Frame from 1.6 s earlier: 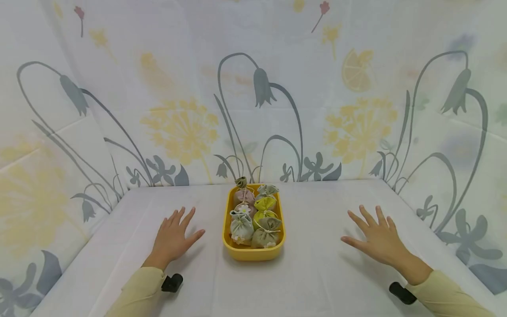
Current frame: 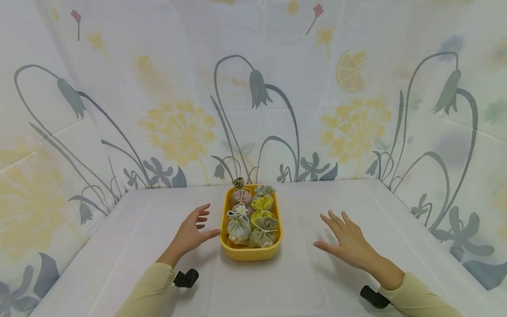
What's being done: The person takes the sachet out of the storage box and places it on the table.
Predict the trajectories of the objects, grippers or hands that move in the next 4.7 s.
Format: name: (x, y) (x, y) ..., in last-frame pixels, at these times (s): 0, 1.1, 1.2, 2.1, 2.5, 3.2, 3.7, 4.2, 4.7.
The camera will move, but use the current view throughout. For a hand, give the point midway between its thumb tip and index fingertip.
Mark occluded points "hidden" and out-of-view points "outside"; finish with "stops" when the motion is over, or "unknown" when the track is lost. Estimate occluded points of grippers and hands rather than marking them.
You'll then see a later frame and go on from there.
olive brown sachet: (263, 234) (263, 234) (263, 234) (263, 234) (261, 234) (261, 232) (263, 230) (278, 234) (302, 229)
left hand: (219, 216) (228, 222) stops
right hand: (319, 228) (296, 224) (294, 223) (274, 222) (269, 224) (267, 218) (272, 213) (285, 216) (309, 209)

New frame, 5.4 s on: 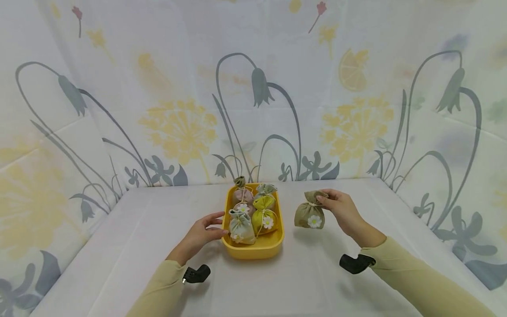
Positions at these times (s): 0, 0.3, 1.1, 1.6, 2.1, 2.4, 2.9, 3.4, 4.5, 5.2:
olive brown sachet: (310, 213) (307, 206) (301, 196) stops
right hand: (318, 195) (316, 189) (309, 180) (308, 182) (314, 187) (315, 191) (314, 198) (309, 203) (282, 205) (276, 204)

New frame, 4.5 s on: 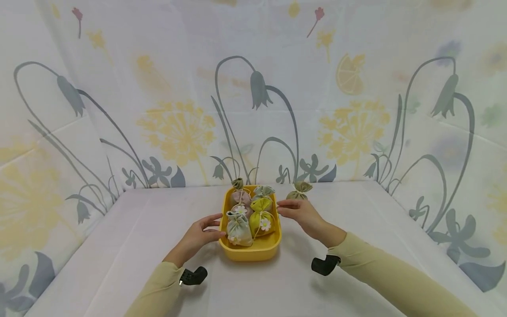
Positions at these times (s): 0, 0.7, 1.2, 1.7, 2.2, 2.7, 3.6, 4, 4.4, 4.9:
yellow-green sachet: (261, 219) (261, 219) (261, 219) (262, 229) (262, 230) (263, 228) (279, 230) (298, 229) (314, 222) (324, 215)
right hand: (279, 207) (274, 206) (270, 203) (263, 213) (266, 215) (268, 209) (284, 207) (306, 206) (322, 201) (331, 194)

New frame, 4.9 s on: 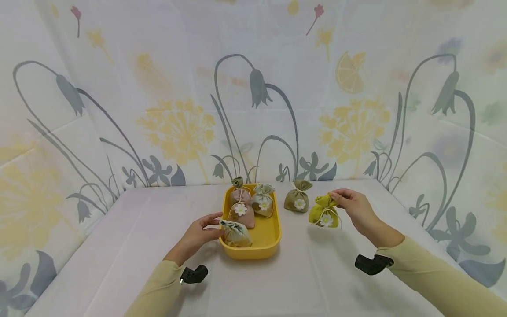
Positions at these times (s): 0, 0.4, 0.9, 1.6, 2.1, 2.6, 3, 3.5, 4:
yellow-green sachet: (324, 213) (324, 207) (322, 202) stops
right hand: (331, 193) (332, 189) (330, 184) (339, 189) (342, 196) (336, 204) (331, 209) (317, 219) (298, 224)

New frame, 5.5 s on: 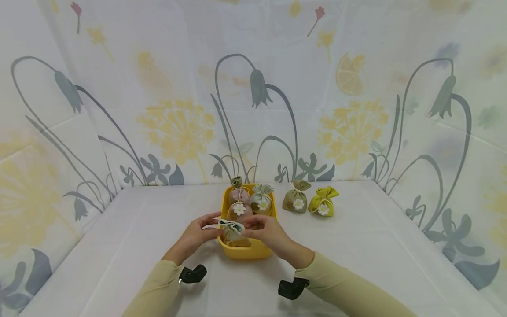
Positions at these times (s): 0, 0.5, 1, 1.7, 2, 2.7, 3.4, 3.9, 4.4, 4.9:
pale blue sachet: (233, 234) (234, 235) (236, 229) (251, 226) (263, 225) (299, 211) (298, 210) (298, 211) (296, 206) (296, 206)
right hand: (245, 226) (231, 227) (242, 213) (257, 204) (273, 203) (306, 190) (304, 193) (305, 195) (311, 200) (309, 204)

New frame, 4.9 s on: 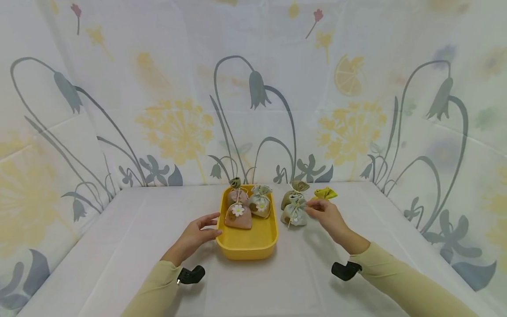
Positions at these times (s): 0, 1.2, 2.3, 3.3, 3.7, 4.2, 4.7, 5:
dusty pink sachet: (238, 212) (238, 212) (238, 212) (236, 213) (237, 217) (238, 217) (254, 218) (266, 221)
right hand: (307, 205) (279, 199) (253, 193) (242, 198) (241, 205) (247, 200) (262, 200) (275, 201)

